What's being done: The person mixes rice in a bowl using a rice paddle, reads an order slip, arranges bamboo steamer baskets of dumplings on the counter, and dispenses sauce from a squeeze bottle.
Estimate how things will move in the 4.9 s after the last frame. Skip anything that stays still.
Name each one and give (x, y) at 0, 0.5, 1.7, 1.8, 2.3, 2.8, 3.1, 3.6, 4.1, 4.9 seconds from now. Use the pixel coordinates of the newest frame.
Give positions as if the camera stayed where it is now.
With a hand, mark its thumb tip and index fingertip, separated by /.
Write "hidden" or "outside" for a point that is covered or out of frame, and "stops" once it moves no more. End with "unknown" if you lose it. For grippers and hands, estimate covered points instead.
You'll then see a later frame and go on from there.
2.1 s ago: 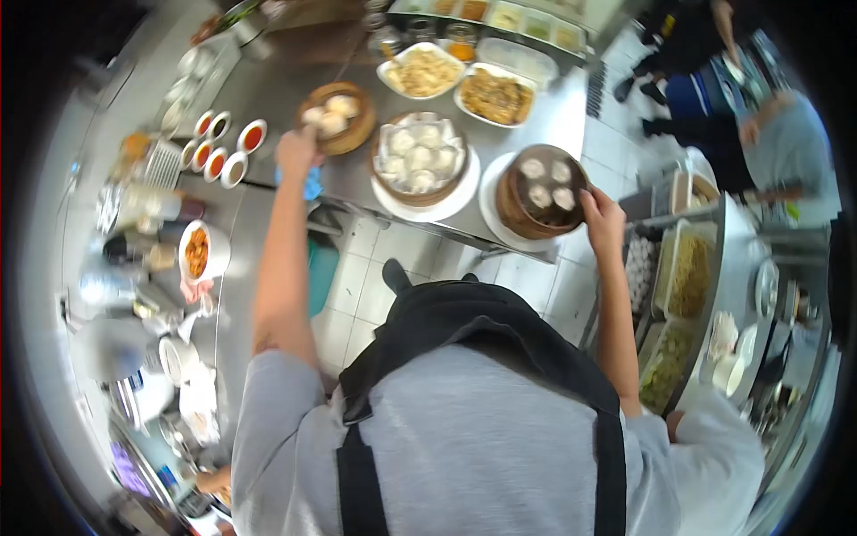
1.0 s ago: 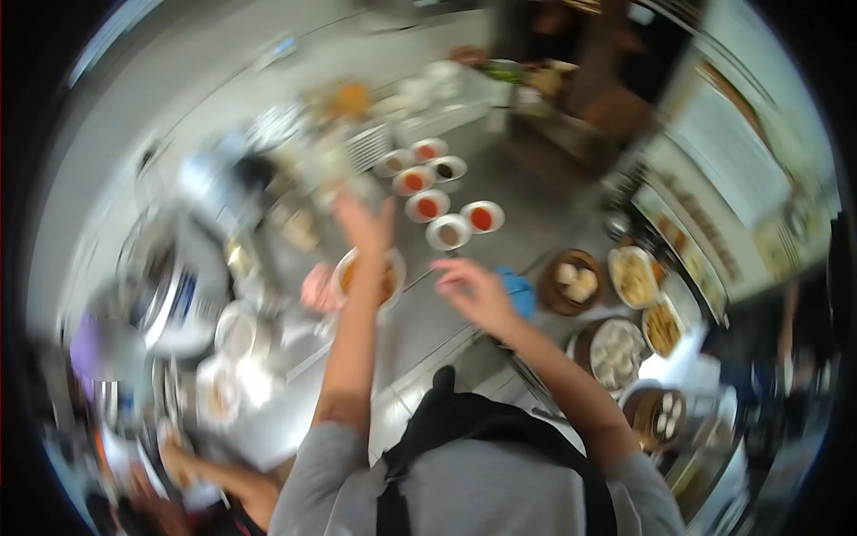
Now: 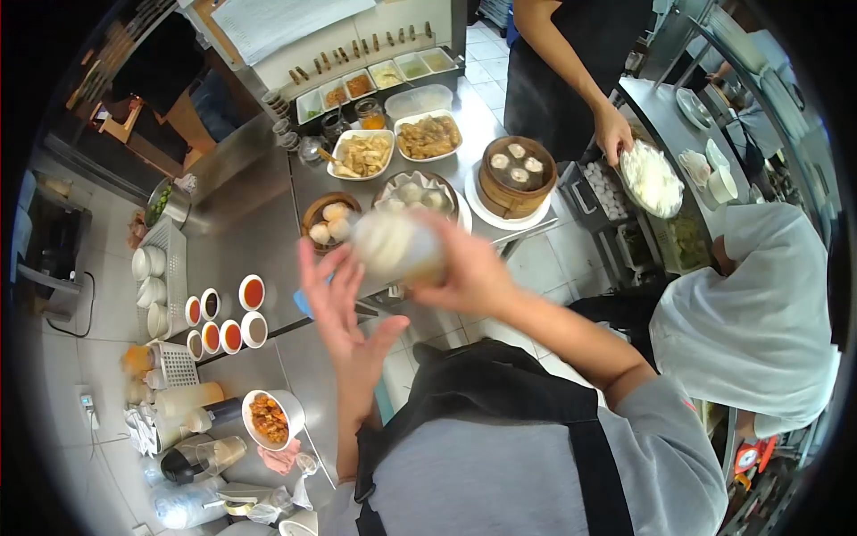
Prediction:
upper bamboo steamer with four siomai: (517, 169) (517, 169) (509, 153) (492, 134) (453, 134) (465, 150) (509, 167) (516, 167) (515, 168) (536, 189)
lower bamboo steamer with four siomai: (512, 194) (512, 194) (512, 194) (512, 194) (512, 194) (512, 194) (512, 194) (512, 194) (512, 194) (521, 210)
white round underplate for steamers: (509, 198) (509, 198) (509, 198) (509, 198) (509, 198) (509, 198) (509, 198) (509, 198) (513, 198) (519, 218)
pair of sauce squeeze bottles: (399, 249) (553, 186) (588, 178) (585, 175) (575, 160) (578, 149) (583, 163) (566, 177) (566, 176) (584, 197)
left hand: (408, 312)/(320, 246) (385, 259)/(380, 241) (489, 160)/(484, 166) (469, 140)/(466, 150) (429, 150)/(427, 160) (448, 167)/(445, 175) (499, 177)/(488, 179) (507, 178)/(490, 173) (496, 200)/(477, 197) (519, 235)/(488, 217)
right hand: (419, 288)/(419, 210) (561, 209)/(553, 167) (587, 201)/(594, 163) (590, 198)/(590, 161) (573, 159)/(554, 149) (579, 149)/(558, 138) (579, 182)/(576, 155) (568, 195)/(554, 174) (570, 193)/(555, 176) (590, 215)/(572, 198)

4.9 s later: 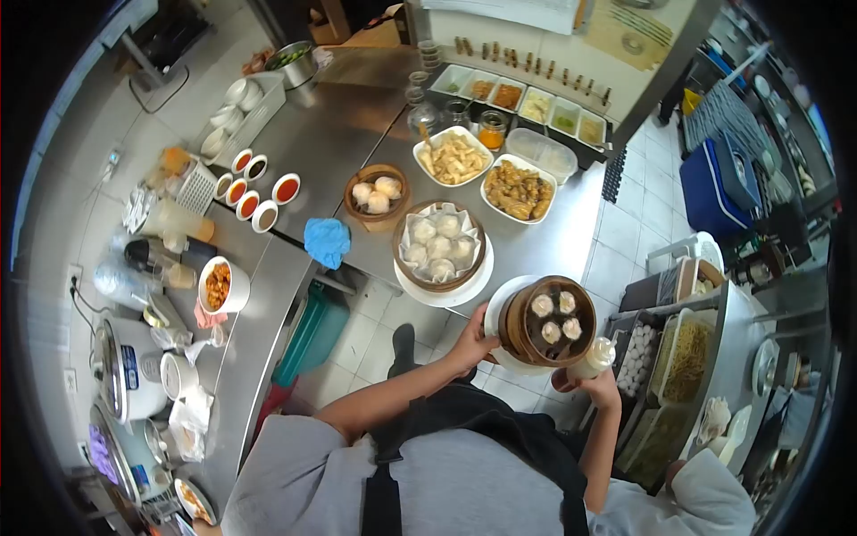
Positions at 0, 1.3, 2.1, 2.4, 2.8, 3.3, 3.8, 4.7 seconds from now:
upper bamboo steamer with four siomai: (554, 320) (158, 266) (172, 272) (184, 293) (183, 321) (119, 386) (108, 401) (107, 243)
lower bamboo steamer with four siomai: (525, 324) (188, 266) (209, 279) (227, 301) (226, 325) (151, 384) (129, 395) (129, 248)
white round underplate for steamers: (524, 326) (205, 275) (221, 286) (236, 306) (234, 330) (166, 384) (148, 403) (149, 261)
pair of sauce squeeze bottles: (588, 363) (405, 155) (487, 221) (488, 225) (518, 234) (301, 200) (154, 295) hidden
left hand: (500, 342)/(494, 303) (168, 314)/(168, 305) (183, 331)/(181, 322) (198, 355)/(194, 342) (204, 380)/(197, 369) (161, 430)/(153, 418) (145, 439)/(141, 439) (128, 298)/(122, 289)
right hand: (576, 382)/(579, 353) (402, 156)/(386, 148) (492, 218)/(467, 200) (477, 223)/(456, 211) (507, 231)/(486, 224) (296, 234)/(292, 185) (153, 314)/(144, 288) (213, 206)/(211, 189)

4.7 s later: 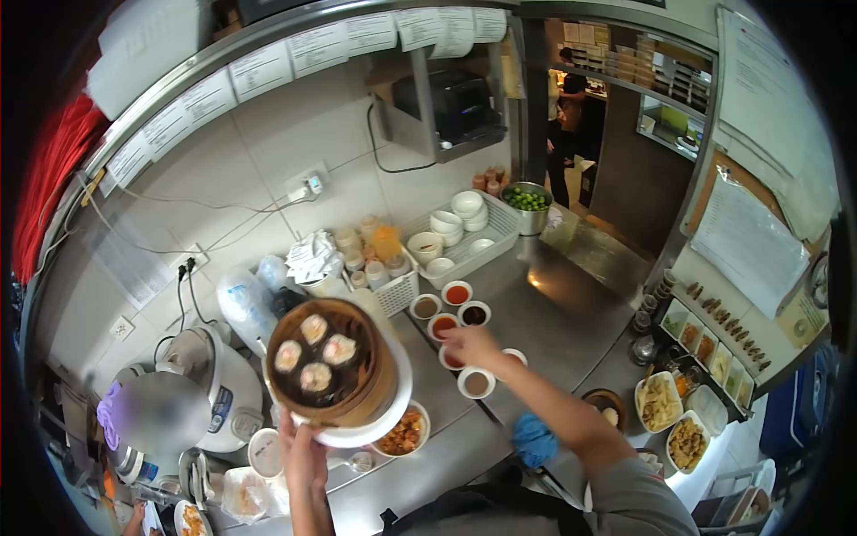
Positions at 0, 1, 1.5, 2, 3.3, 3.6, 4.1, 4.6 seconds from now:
upper bamboo steamer with four siomai: (325, 359) (574, 281) (580, 264) (580, 264) hidden hidden hidden hidden
lower bamboo steamer with four siomai: (363, 390) (571, 302) (578, 284) (578, 284) hidden hidden hidden hidden
white round underplate for steamers: (360, 394) (555, 306) (566, 297) (573, 289) hidden hidden hidden hidden
wooden clothespin: hidden (735, 318) (655, 290) hidden hidden hidden hidden hidden
left hand: (314, 423)/(297, 394) (551, 312)/(544, 296) (562, 310)/(561, 310) (527, 125)/(510, 118) outside outside unknown
right hand: (445, 356)/(445, 331) (732, 321)/(734, 310) (676, 294)/(670, 295) (609, 296)/(611, 304) (295, 230)/(300, 226) (268, 346)/(268, 341) (205, 458)/(205, 448) unknown

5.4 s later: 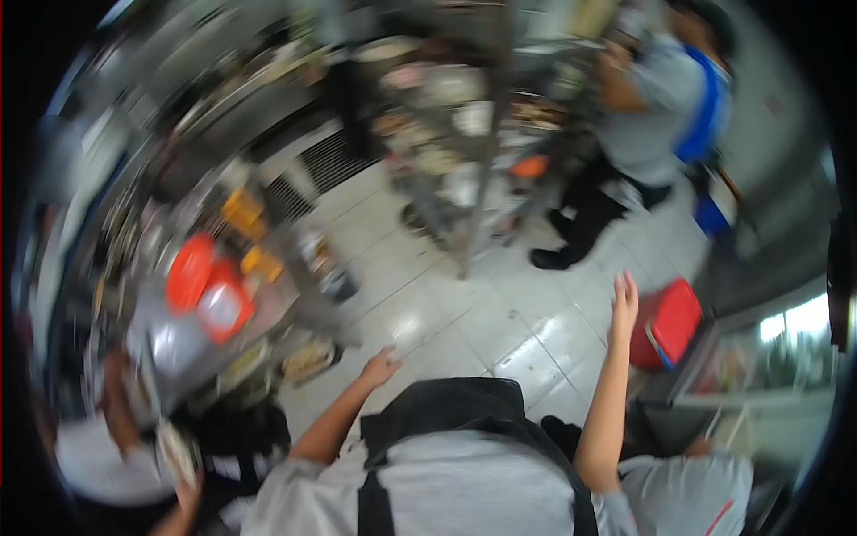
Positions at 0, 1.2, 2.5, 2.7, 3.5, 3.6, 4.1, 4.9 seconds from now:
left hand: (403, 364)/(392, 347) (718, 141)/(715, 127) (674, 129)/(667, 130) (676, 160)/(669, 165) (642, 265)/(634, 266) (630, 264)/(620, 265) (535, 418)/(522, 416) (400, 520)/(404, 515)
right hand: (620, 282)/(626, 274) (700, 132)/(695, 121) (584, 115)/(583, 116) (586, 107)/(587, 107) (613, 197)/(607, 195) (606, 209)/(600, 206) (510, 228)/(503, 223) (348, 366)/(346, 364)

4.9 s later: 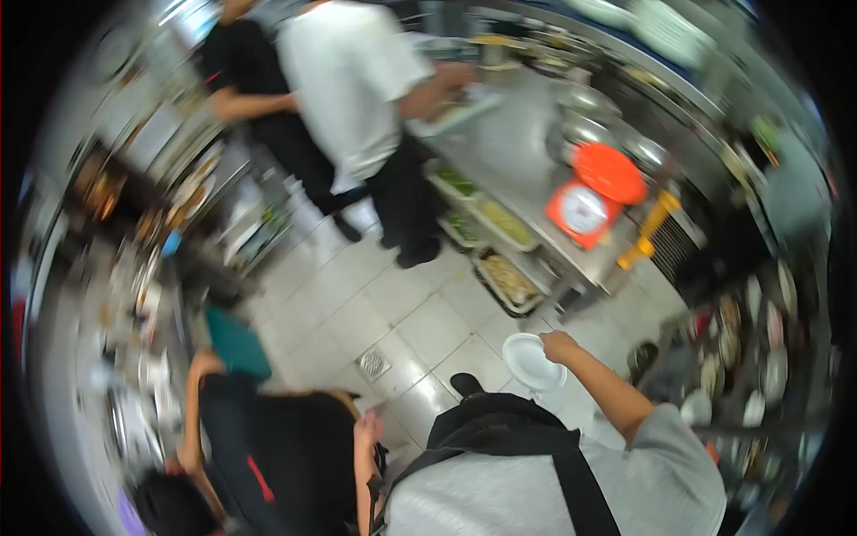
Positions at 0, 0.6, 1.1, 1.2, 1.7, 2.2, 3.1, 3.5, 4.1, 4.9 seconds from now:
small white plate: (534, 362) (625, 535) outside outside hidden hidden hidden hidden hidden hidden
left hand: (374, 412)/(380, 414) (562, 417)/(561, 408) outside outside unknown
right hand: (548, 351)/(547, 347) outside outside outside outside (738, 516)/(737, 514) (726, 518)/(723, 516) (696, 514)/(692, 512) (538, 385)/(538, 388) (285, 220)/(291, 218)

